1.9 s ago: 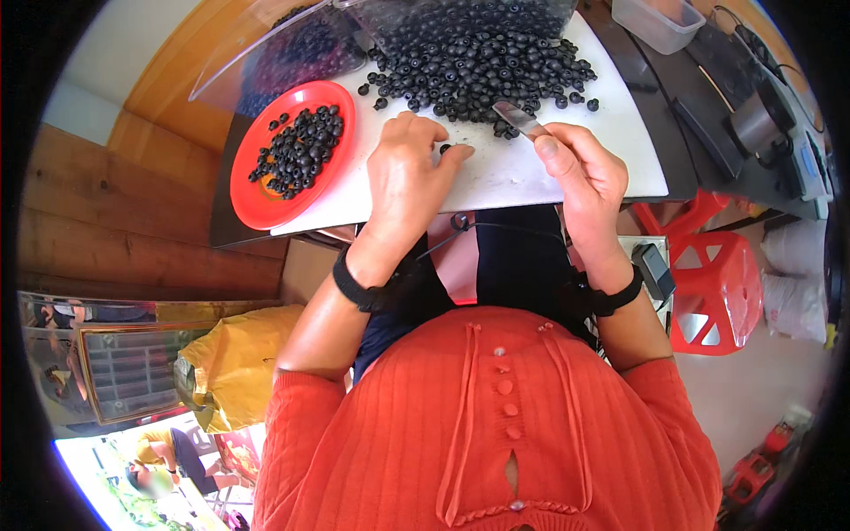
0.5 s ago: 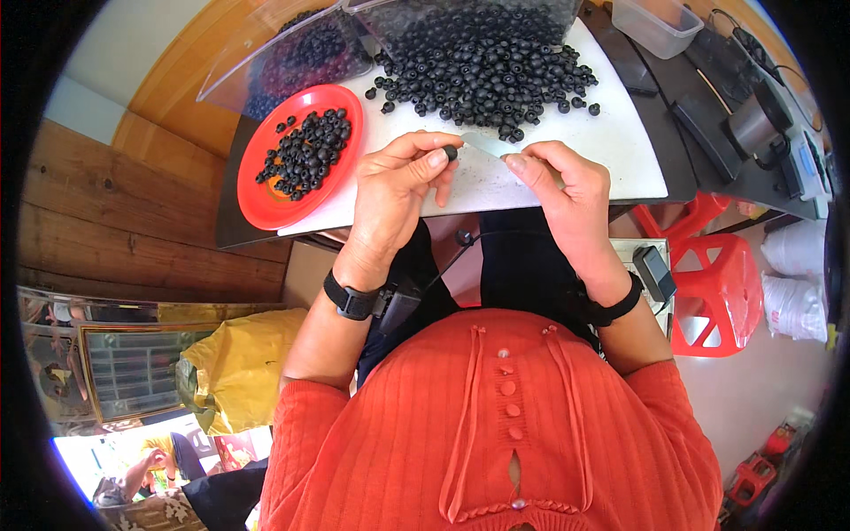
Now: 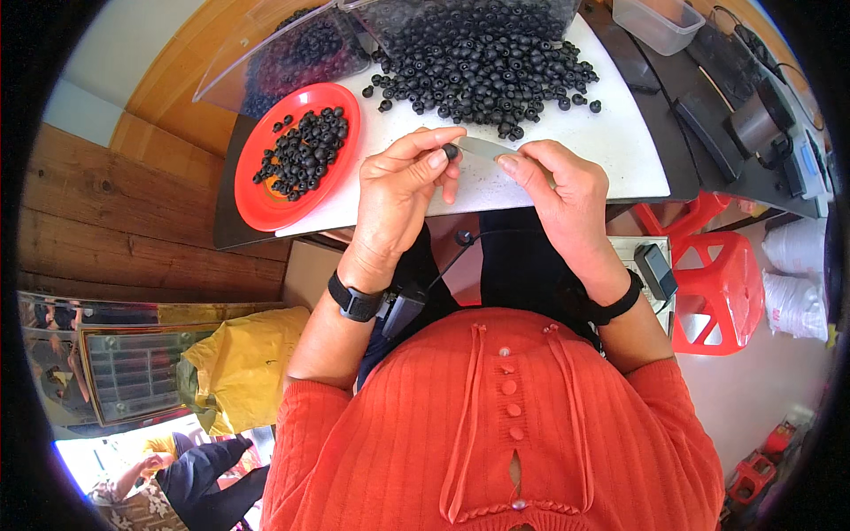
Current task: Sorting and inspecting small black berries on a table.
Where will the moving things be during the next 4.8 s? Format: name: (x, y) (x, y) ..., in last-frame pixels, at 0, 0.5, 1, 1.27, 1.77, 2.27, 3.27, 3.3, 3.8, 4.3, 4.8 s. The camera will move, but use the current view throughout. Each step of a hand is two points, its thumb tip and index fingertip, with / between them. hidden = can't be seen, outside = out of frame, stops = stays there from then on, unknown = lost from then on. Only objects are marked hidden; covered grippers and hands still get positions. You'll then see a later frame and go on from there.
small paring knife: (499, 153) (495, 154) (494, 155) (490, 161) (573, 125) (585, 134) (737, 193) (747, 179) (720, 151) (735, 188) (778, 230)
black smartphone: (708, 135) (708, 135) (708, 135) (708, 135) (708, 135) (708, 135) (708, 135) (708, 135) (702, 126) (721, 164) (771, 204)
small black berry: (450, 151) (449, 151) (448, 153) (445, 152) (292, 142) hidden hidden hidden hidden hidden hidden
left hand: (443, 155)/(456, 134) (441, 153)/(457, 132) (438, 152)/(459, 133) (442, 152)/(458, 134) (313, 135)/(313, 113) (521, 149)/(533, 111) unknown
right hand: (507, 160)/(519, 161) (505, 162)/(519, 162) (504, 163)/(519, 165) (501, 165)/(518, 168) (580, 144)/(567, 145) (594, 151)/(579, 149) (697, 165)/(707, 165) (715, 166)/(724, 169) (707, 154)/(724, 128) (716, 194)/(740, 183) (761, 225)/(778, 236)

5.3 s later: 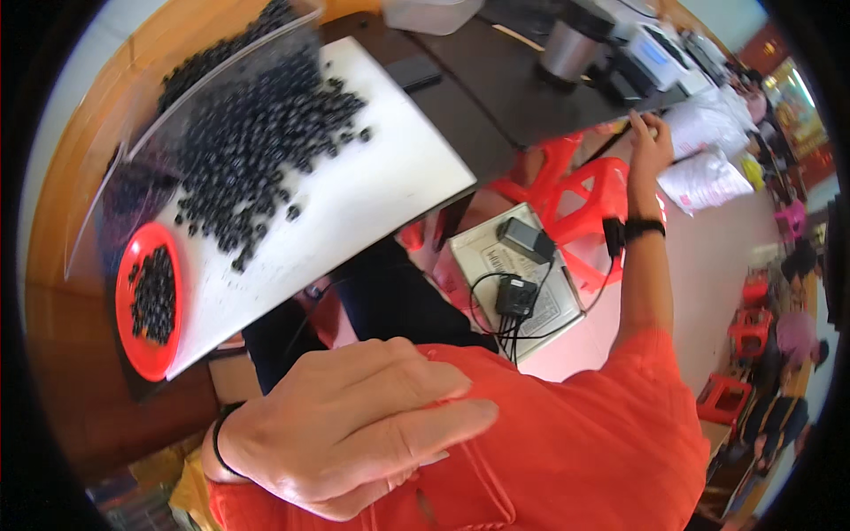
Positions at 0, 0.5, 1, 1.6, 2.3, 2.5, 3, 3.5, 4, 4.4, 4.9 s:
small paring knife: (647, 127) (389, 148) (312, 178) (292, 232) (276, 214) (274, 231) (277, 239) (276, 242) (270, 253) (300, 213) (348, 160)
small black berry: hidden (237, 266) (237, 266) (237, 259) (235, 262) (230, 264) (229, 267) (232, 267) (230, 268) (143, 299) (135, 303)
left hand: (443, 449)/(473, 409) outside (245, 277)/(233, 273) (242, 263)/(236, 253) (240, 266)/(235, 255) (237, 267)/(240, 251) (230, 269)/(235, 241) (236, 269)/(240, 238) (235, 265)/(241, 244) (143, 299)/(138, 280) (141, 295)/(132, 277)
right hand: (635, 113)/(642, 118) (364, 186)/(381, 174) (316, 194)/(327, 188) (303, 232)/(311, 223) (293, 221)/(295, 207) (290, 237)/(290, 225) (280, 247)/(312, 241) (277, 250)/(315, 243) (274, 258)/(308, 248) (313, 226)/(323, 220) (358, 176)/(361, 168)

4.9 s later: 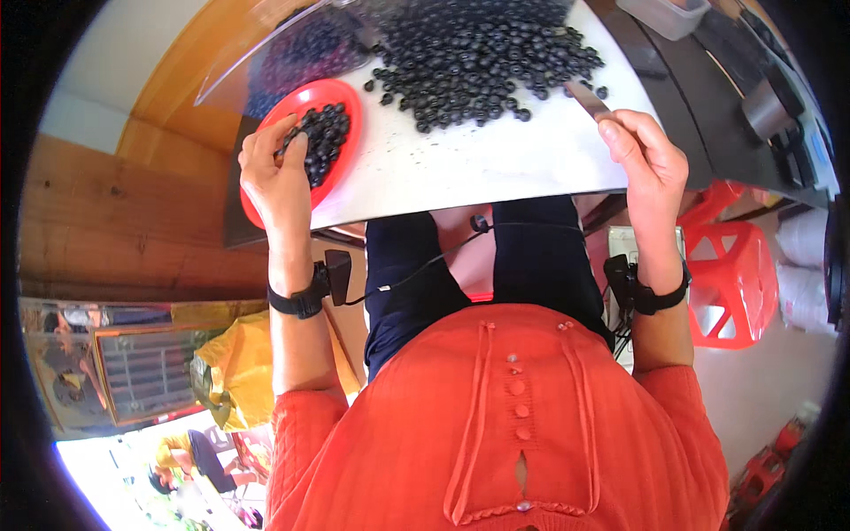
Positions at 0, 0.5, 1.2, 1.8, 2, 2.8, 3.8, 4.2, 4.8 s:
small paring knife: (596, 109) (593, 116) (536, 128) (501, 143) (501, 145) (494, 154) (592, 95) (620, 100) (629, 111)
small black berry: hidden hidden (462, 147) (455, 143) (455, 143) (453, 146) (283, 141) hidden hidden
left hand: (295, 139)/(292, 118) (523, 123)/(534, 111) (458, 158)/(469, 142) (447, 145)/(463, 125) (446, 145)/(463, 126) (445, 146)/(462, 127) (296, 130)/(294, 112) (501, 123)/(503, 107) (505, 110)/(507, 101)
right hand: (602, 128)/(603, 122) (601, 131)/(606, 126) (549, 142)/(553, 135) (510, 151)/(527, 156) (510, 152)/(527, 158) (503, 157)/(527, 164) (584, 122)/(576, 103) (611, 118)/(600, 95) (592, 132)/(607, 99)

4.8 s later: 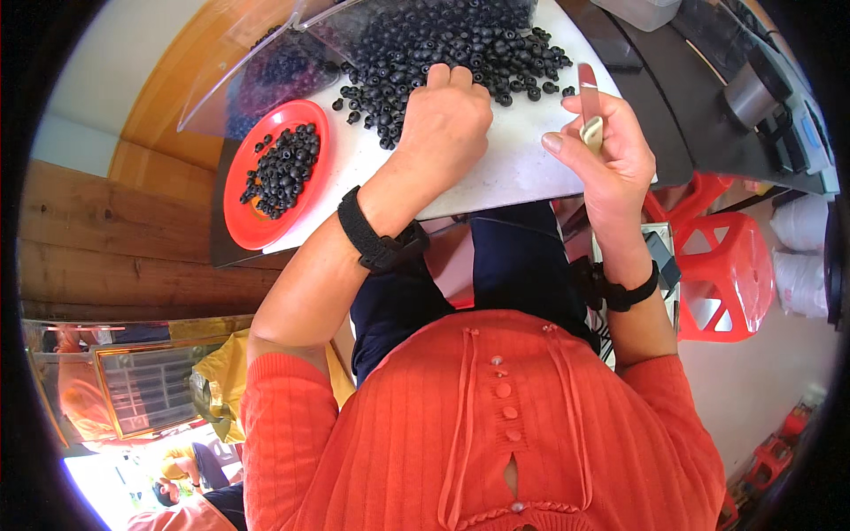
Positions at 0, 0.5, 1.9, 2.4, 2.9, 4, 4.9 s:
small paring knife: (590, 109) (570, 105) (470, 145) (455, 153) (450, 160) (448, 183) (516, 118)
left hand: (468, 119)/(470, 109) (473, 144)/(473, 134) (410, 165)/(410, 146) (397, 165)/(409, 142) (398, 168)/(409, 146) (393, 168)/(407, 150) (435, 144)/(439, 126)
right hand: (551, 135)/(566, 99) (548, 136)/(558, 105) (482, 155)/(496, 149) (465, 162)/(479, 160) (461, 166)/(482, 165) (458, 177)/(482, 172) (527, 137)/(517, 135)

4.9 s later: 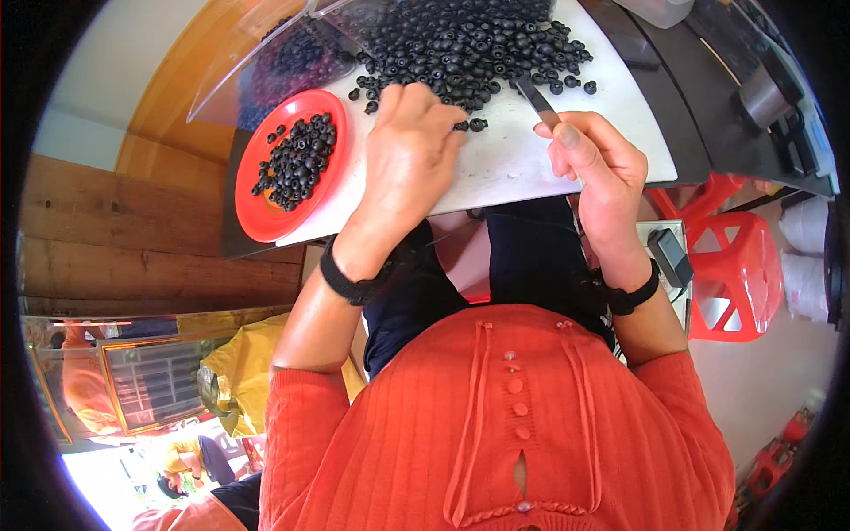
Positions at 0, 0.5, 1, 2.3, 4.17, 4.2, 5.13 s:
small paring knife: (543, 110) (552, 120) (541, 122) (487, 148) (485, 149) (483, 149) (542, 108)
small black berry: (478, 125) (478, 125) (484, 132) (426, 152) (427, 158) (426, 158) hidden
left hand: (457, 135)/(462, 117) (468, 164)/(473, 151) (483, 143)/(479, 132) (414, 154)/(430, 135) (424, 161)/(437, 137) (424, 161)/(437, 138) (448, 131)/(445, 117)
right hand: (555, 129)/(543, 128) (564, 137)/(551, 132) (551, 138)/(538, 135) (500, 154)/(515, 157) (496, 155)/(512, 159) (494, 156)/(511, 160) (551, 125)/(546, 124)

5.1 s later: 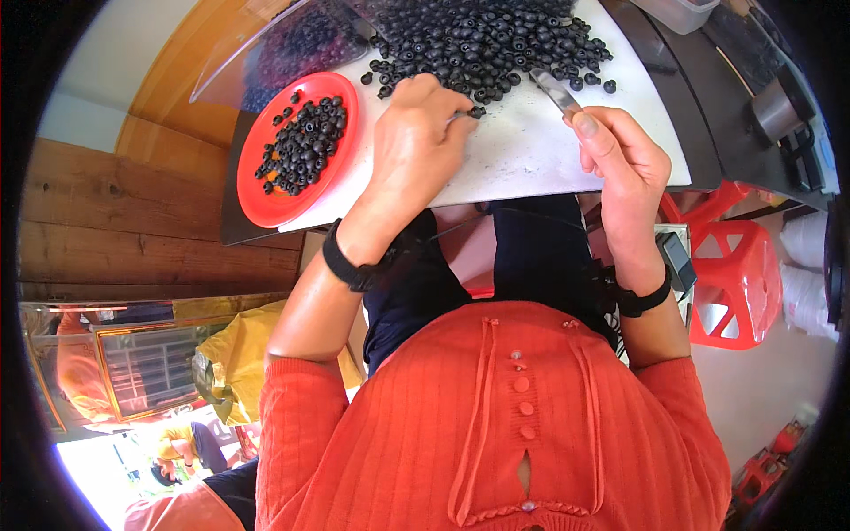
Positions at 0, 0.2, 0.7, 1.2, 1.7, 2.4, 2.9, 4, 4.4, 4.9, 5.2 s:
small paring knife: (566, 104) (562, 108) (548, 119) (532, 125) (516, 128) (493, 140) (492, 143) (533, 127) (527, 133) (510, 136) (497, 131)
small black berry: (477, 112) (474, 118) (467, 140) (462, 140) (446, 137) (438, 143) (439, 143) hidden hidden hidden hidden
left hand: (464, 120)/(463, 105) (490, 113)/(480, 105) (461, 153)/(454, 129) (473, 155)/(458, 136) (443, 147)/(453, 126) (432, 149)/(443, 120) (436, 149)/(450, 120) (396, 122)/(381, 115) (425, 123)/(413, 118) (417, 143)/(422, 128) (427, 142)/(435, 126)
right hand: (574, 121)/(567, 119) (574, 124)/(569, 124) (562, 132)/(559, 130) (547, 134)/(550, 137) (536, 138)/(543, 142) (506, 146)/(527, 152) (508, 148)/(528, 155) (542, 138)/(543, 138) (543, 142)/(544, 145) (527, 144)/(535, 148) (511, 137)/(522, 141)

